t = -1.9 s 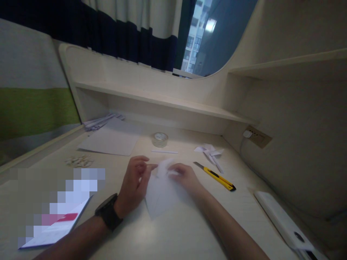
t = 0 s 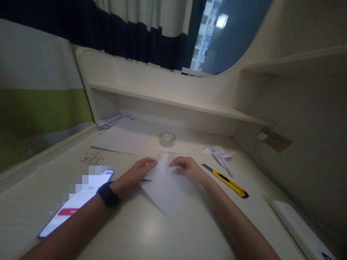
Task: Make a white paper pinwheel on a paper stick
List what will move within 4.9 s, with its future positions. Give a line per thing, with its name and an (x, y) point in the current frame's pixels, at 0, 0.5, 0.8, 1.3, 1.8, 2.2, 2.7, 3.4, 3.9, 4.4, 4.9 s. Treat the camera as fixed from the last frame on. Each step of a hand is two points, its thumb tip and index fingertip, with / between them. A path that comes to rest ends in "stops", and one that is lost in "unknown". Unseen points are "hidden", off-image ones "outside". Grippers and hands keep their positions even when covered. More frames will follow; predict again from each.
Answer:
white square paper with diagonal cuts: (165, 184) (162, 186) (161, 186) (161, 185) (166, 187) (162, 191) (165, 189) (163, 197) (164, 193) (167, 190) (175, 176)
left hand: (159, 163)/(160, 166) (163, 176)/(166, 170) (162, 175)/(164, 164) (159, 174)/(159, 164) unknown
right hand: (173, 173)/(170, 168) (171, 171)/(167, 171) (171, 171)/(162, 173) (176, 168)/(176, 156) (179, 173)/(180, 171) (176, 177)/(179, 174) (177, 174)/(175, 171) (176, 182)/(170, 180) (172, 182)/(169, 178) (176, 176)/(174, 172) (187, 166)/(185, 162)

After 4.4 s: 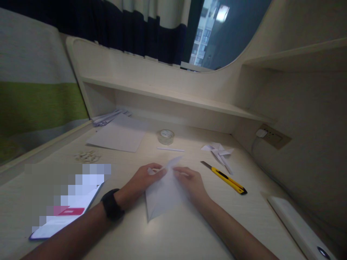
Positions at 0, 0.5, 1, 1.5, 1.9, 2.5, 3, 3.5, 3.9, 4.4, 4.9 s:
white square paper with diagonal cuts: (165, 188) (174, 174) (170, 180) (169, 181) (171, 183) (167, 160) (174, 167) (175, 191) (171, 193) (173, 194) (174, 186)
left hand: (166, 169)/(165, 171) (158, 166)/(160, 151) (165, 173)/(160, 184) (165, 175)/(163, 174) (168, 179)/(165, 178) (163, 166)/(159, 168) (155, 159)/(150, 151) (166, 178)/(168, 163) (163, 176)/(167, 170) (154, 177)/(158, 181) (91, 154)/(93, 158)
right hand: (175, 173)/(173, 170) (186, 164)/(184, 159) (181, 171)/(178, 162) (176, 172)/(178, 170) (182, 167)/(179, 171) (178, 168)/(181, 171) (188, 159)/(191, 158) (184, 172)/(180, 167) (177, 172)/(177, 169) (184, 172)/(182, 172) (180, 167)/(181, 169)

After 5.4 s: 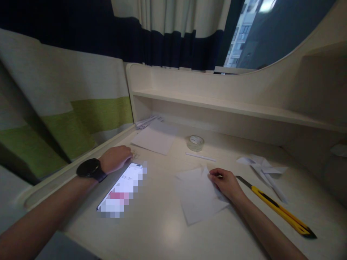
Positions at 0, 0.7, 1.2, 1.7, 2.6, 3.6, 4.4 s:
white square paper with diagonal cuts: (202, 194) (201, 185) (202, 182) (206, 182) stops
small white push pin: hidden (194, 165) (204, 169) (214, 173) hidden hidden hidden
left hand: (128, 158)/(130, 162) (197, 166)/(194, 170) (210, 172)/(206, 175) (210, 177)/(209, 183) (214, 190)/(212, 192) stops
right hand: (209, 176)/(208, 176) (213, 180)/(206, 176) (207, 185)/(207, 175) (217, 177)/(214, 175) (220, 192)/(213, 187) (217, 191)/(213, 191) (216, 192)/(214, 193)

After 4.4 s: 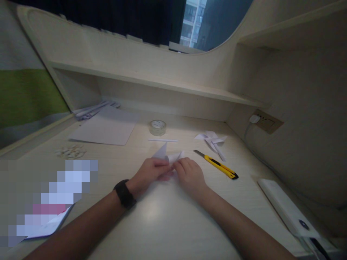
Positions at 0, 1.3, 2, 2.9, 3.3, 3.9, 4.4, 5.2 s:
white square paper with diagonal cuts: (167, 162) (168, 165) (169, 166) (169, 164) (169, 168) (169, 170) (172, 164) (170, 171)
small white push pin: hidden (174, 164) hidden hidden (174, 166) (176, 164) (184, 150) (183, 155)
left hand: (174, 167)/(174, 170) (172, 168)/(172, 173) (170, 169)/(170, 174) (174, 169)/(173, 175) (172, 170)/(173, 174) (173, 165)/(177, 166) (159, 158)/(160, 147) (162, 157)/(163, 159)
right hand: (177, 167)/(175, 169) (180, 166)/(175, 164) (181, 167)/(175, 167) (177, 169)/(176, 170) (181, 167)/(176, 168) (179, 166)/(173, 162) (185, 150)/(184, 148) (185, 157)/(183, 155)

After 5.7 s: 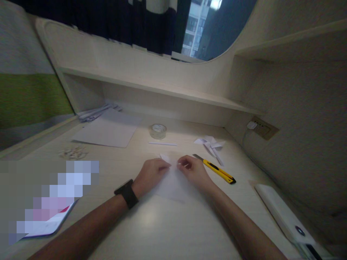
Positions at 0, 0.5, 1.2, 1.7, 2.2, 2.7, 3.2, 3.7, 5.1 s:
white square paper with diagonal cuts: (169, 179) (162, 183) (161, 192) (160, 196) (161, 190) (157, 186) (147, 178) (146, 179) (143, 178)
small white push pin: (179, 164) (180, 162) (174, 169) (170, 173) (171, 167) hidden hidden hidden hidden
left hand: (168, 168)/(171, 169) (160, 162)/(158, 157) (162, 168)/(162, 169) (166, 176)/(167, 176) (160, 164)/(159, 171) (166, 165)/(161, 175) (160, 173)/(156, 180) (148, 172)/(144, 180) (149, 170)/(149, 171)
right hand: (180, 166)/(178, 164) (180, 165)/(179, 163) (175, 171)/(172, 170) (171, 176)/(167, 173) (174, 169)/(170, 168) (172, 177)/(167, 172) (168, 182)/(161, 181) (165, 180)/(163, 180) (154, 174)/(151, 173)

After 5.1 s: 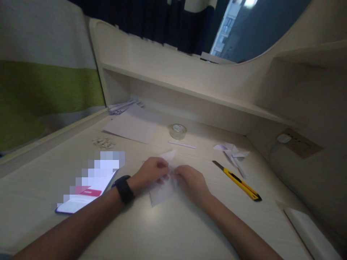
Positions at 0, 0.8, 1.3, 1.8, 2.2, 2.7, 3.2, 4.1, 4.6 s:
left hand: (170, 170)/(170, 172) (173, 170)/(171, 174) (172, 172)/(171, 174) (172, 171)/(171, 175) (172, 172)/(171, 178) (170, 172)/(168, 178) (171, 172)/(169, 177) (173, 171)/(170, 175) (174, 169)/(170, 172)
right hand: (177, 176)/(173, 174) (175, 175)/(173, 173) (179, 176)/(175, 176) (183, 181)/(172, 175) (184, 178)/(175, 176) (182, 178)/(173, 174) (181, 178)/(174, 174) (180, 179)/(175, 175) (181, 175)/(177, 171)

